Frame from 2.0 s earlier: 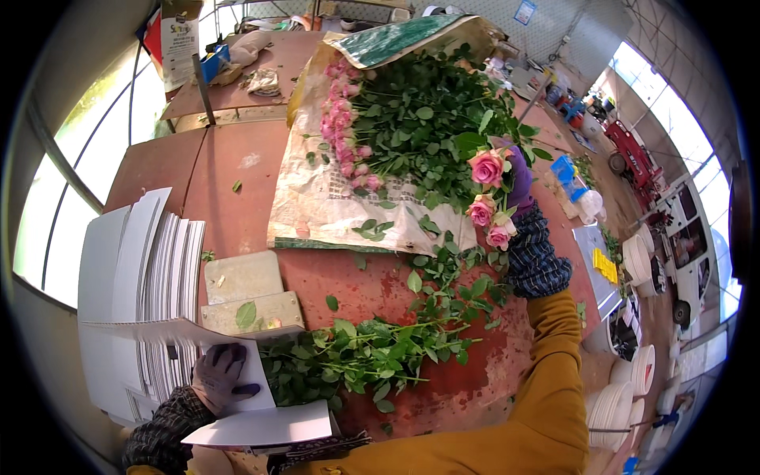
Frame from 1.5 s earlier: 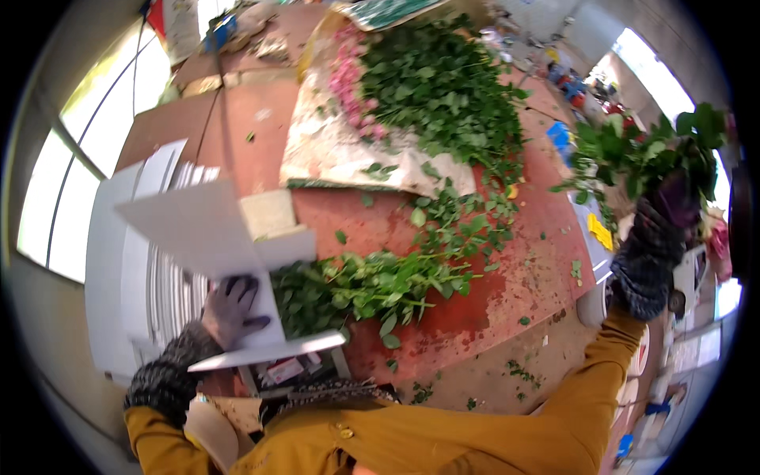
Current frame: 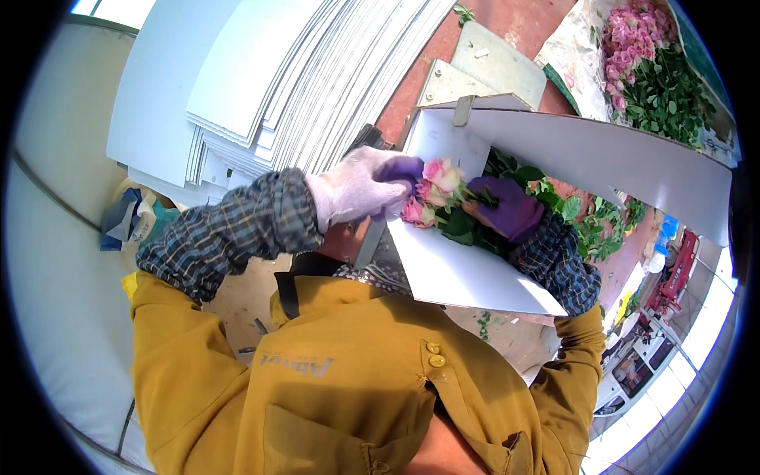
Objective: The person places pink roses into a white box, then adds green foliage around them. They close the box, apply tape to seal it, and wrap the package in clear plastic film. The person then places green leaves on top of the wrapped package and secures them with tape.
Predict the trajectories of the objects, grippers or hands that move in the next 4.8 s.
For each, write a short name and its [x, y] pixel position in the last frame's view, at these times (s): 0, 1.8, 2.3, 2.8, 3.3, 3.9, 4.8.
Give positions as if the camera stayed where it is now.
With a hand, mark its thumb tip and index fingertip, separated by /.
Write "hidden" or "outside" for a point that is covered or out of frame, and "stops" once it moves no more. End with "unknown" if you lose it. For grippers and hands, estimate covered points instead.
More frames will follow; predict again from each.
bunch of pink roses: [442, 196] [448, 186] [448, 198] [447, 202] [441, 193] [434, 183] [424, 170]
single pink rose: hidden hidden [467, 183] [547, 213] [643, 374] outside hidden
left hand: [407, 185]/[426, 169] [381, 213]/[411, 216] [386, 212]/[421, 220] [382, 212]/[422, 216] [365, 190]/[402, 194] [384, 148]/[373, 126] [340, 174]/[381, 170]
right hand: [465, 209]/[467, 186] [461, 197]/[461, 191] [477, 198]/[483, 189] [553, 220]/[570, 198] [653, 410]/[653, 408] outside [587, 303]/[590, 298]

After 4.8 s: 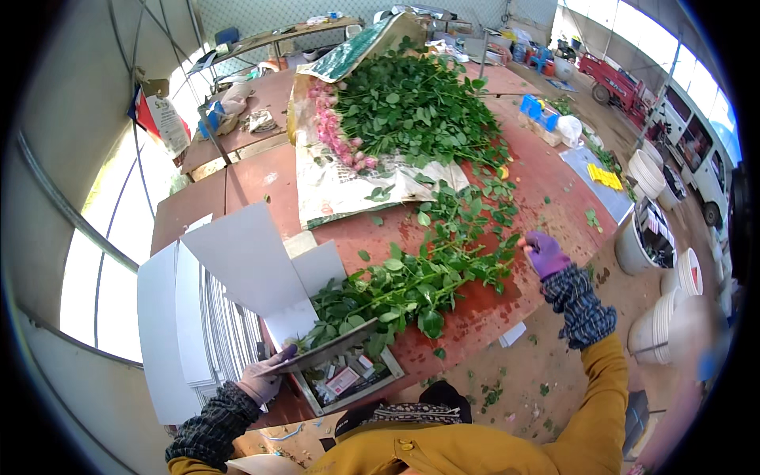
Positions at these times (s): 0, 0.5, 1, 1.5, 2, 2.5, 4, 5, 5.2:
bunch of pink roses: [315, 338] [322, 363] [324, 374] [318, 362] [310, 348] hidden hidden hidden hidden
bunch of pink roses: hidden hidden [384, 102] [449, 112] [313, 315] [341, 323] [303, 338] [293, 334] [295, 333]
left hand: [277, 374]/[291, 357] [286, 391]/[299, 382] [285, 402]/[294, 393] [283, 393]/[292, 388] [294, 374]/[309, 359] [304, 372]/[317, 360] [276, 348]/[292, 333] [286, 344]/[286, 330] [284, 344]/[285, 330]
right hand: [525, 250]/[521, 244] [360, 103]/[356, 96] [395, 102]/[390, 90] [421, 100]/[414, 83] [345, 306]/[323, 304] [351, 305]/[332, 309] [315, 316]/[315, 313] [322, 352]/[323, 346] [330, 350]/[333, 345]

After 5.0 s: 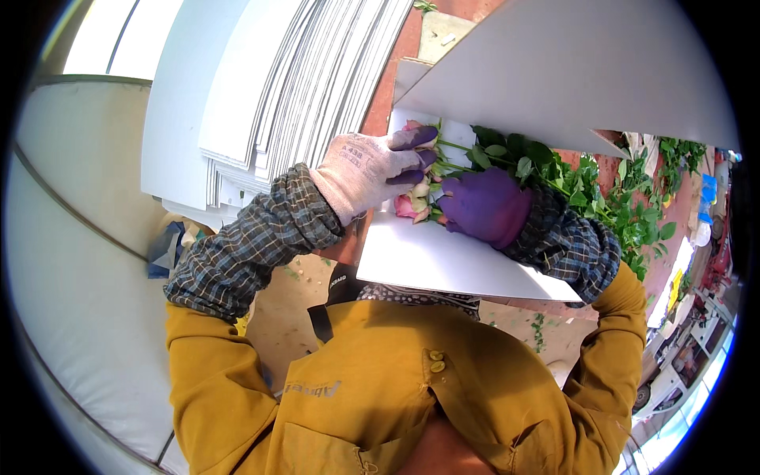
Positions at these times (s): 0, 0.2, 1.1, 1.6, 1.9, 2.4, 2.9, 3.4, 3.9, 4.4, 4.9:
bunch of pink roses: [430, 172] [430, 169] hidden hidden [449, 200] [449, 200] [449, 200] [449, 200] [449, 200] hidden hidden
single pink rose: hidden hidden hidden [668, 82] [697, 145] [727, 256] [439, 137] [434, 139] [437, 142] hidden hidden
white cardboard divider: hidden hidden hidden hidden hidden hidden hidden [469, 268] [469, 268] [463, 211] [431, 196]
left hand: [412, 180]/[424, 161] [409, 179]/[423, 160] [403, 224]/[408, 190] [408, 223]/[423, 191] [403, 214]/[418, 184] [418, 199]/[429, 173] [427, 204]/[435, 175] [426, 210]/[429, 184] [421, 206]/[417, 161] [403, 198]/[411, 169] [429, 238]/[444, 193]
right hand: [448, 223]/[452, 211] [453, 219]/[457, 211] [646, 20]/[647, 1] [669, 57]/[675, 51] [694, 103]/[703, 96] unknown

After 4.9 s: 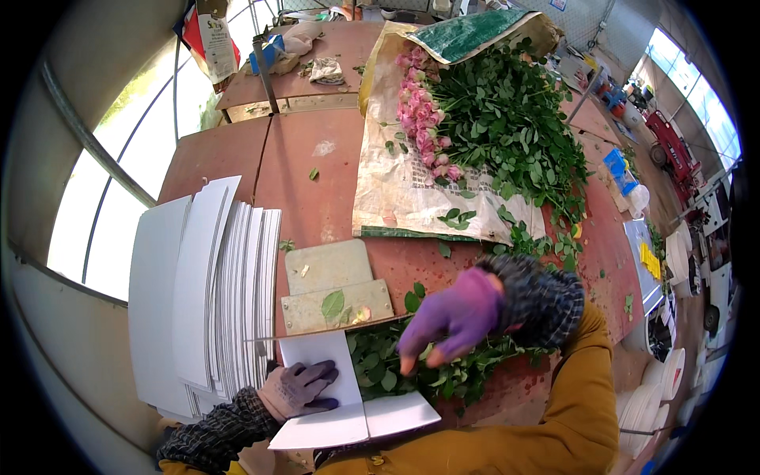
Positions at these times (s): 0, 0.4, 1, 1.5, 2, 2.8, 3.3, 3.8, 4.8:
bunch of pink roses: hidden [445, 109] [521, 138] [701, 158] [674, 147] [683, 219] [687, 308] [681, 213] [375, 364]
white cardboard divider: [321, 380] [329, 408] [319, 378] [320, 369] [309, 368] hidden hidden [315, 352] [315, 352]
left hand: [334, 406]/[334, 374] [331, 410]/[330, 384] [328, 404]/[326, 379] [327, 402]/[322, 375] [319, 403]/[319, 375] [517, 189]/[547, 154] [474, 169]/[484, 140] [496, 124]/[515, 89] [271, 399]/[276, 392]
right hand: [428, 345]/[399, 347] [468, 107]/[463, 91] [527, 124]/[528, 109] [677, 111]/[668, 101] [663, 139]/[670, 143] [684, 211]/[694, 203] [694, 280]/[701, 272] [675, 246]/[684, 215] [390, 386]/[390, 362]

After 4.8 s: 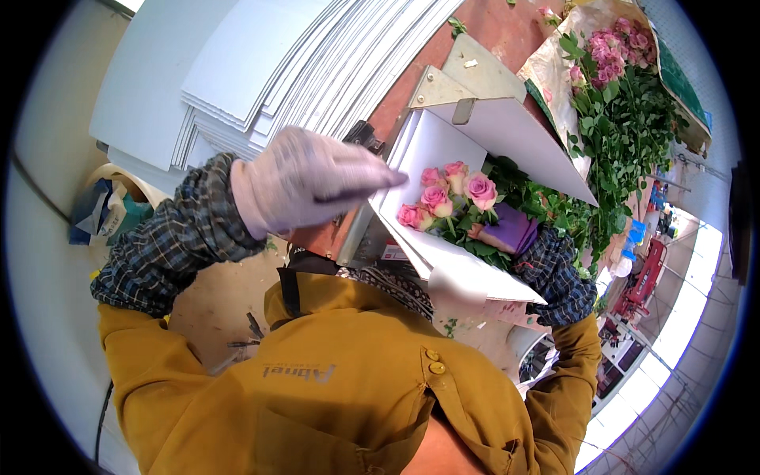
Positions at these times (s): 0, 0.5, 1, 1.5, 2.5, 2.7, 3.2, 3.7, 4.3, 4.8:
bunch of pink roses: [454, 199] [470, 183] [443, 197] [669, 309] [446, 186] [440, 188] [439, 190] [452, 183] [443, 179] [435, 178]
left hand: [363, 187]/[390, 181] [366, 208]/[422, 234] [372, 203]/[424, 232] [363, 207]/[422, 228] [366, 213]/[421, 217] [363, 216]/[417, 219] [358, 224]/[417, 222] [353, 233]/[403, 224] [352, 238]/[418, 222] [364, 221]/[415, 211]
right hand: [465, 233]/[464, 206] [466, 208]/[459, 182] [450, 211]/[444, 184] [697, 306]/[699, 286] [455, 190]/[446, 168] [447, 193]/[443, 169] [444, 199]/[439, 172] [472, 188]/[476, 163] [457, 181]/[456, 157] [450, 179]/[446, 155]

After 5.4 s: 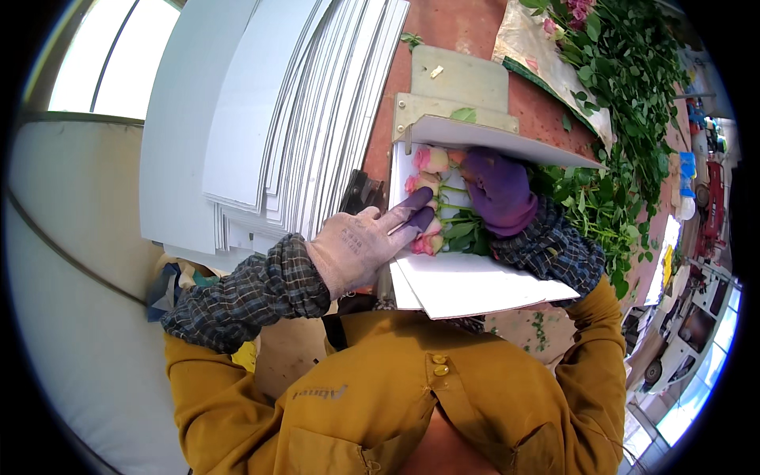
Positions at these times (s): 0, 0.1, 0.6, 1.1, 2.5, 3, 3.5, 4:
bunch of pink roses: [432, 199] [429, 198] [428, 202] [429, 211] [428, 201] [392, 194] stops
white cardboard divider: [477, 285] [477, 285] [477, 285] [477, 285] [450, 276] [449, 207] [480, 202] [470, 207]
left hand: [384, 255]/[422, 218] [382, 261]/[422, 219] [385, 227]/[428, 207] [389, 192]/[421, 183] [419, 227]/[420, 193] [411, 236]/[422, 197] [356, 293]/[349, 269] [357, 287]/[350, 266]
right hand: [465, 171]/[457, 158] [463, 168]/[453, 157] [471, 170]/[458, 161] [466, 220]/[461, 206] [508, 304]/[498, 284] [473, 205]/[459, 164] [471, 239]/[464, 168] [456, 239]/[456, 174]

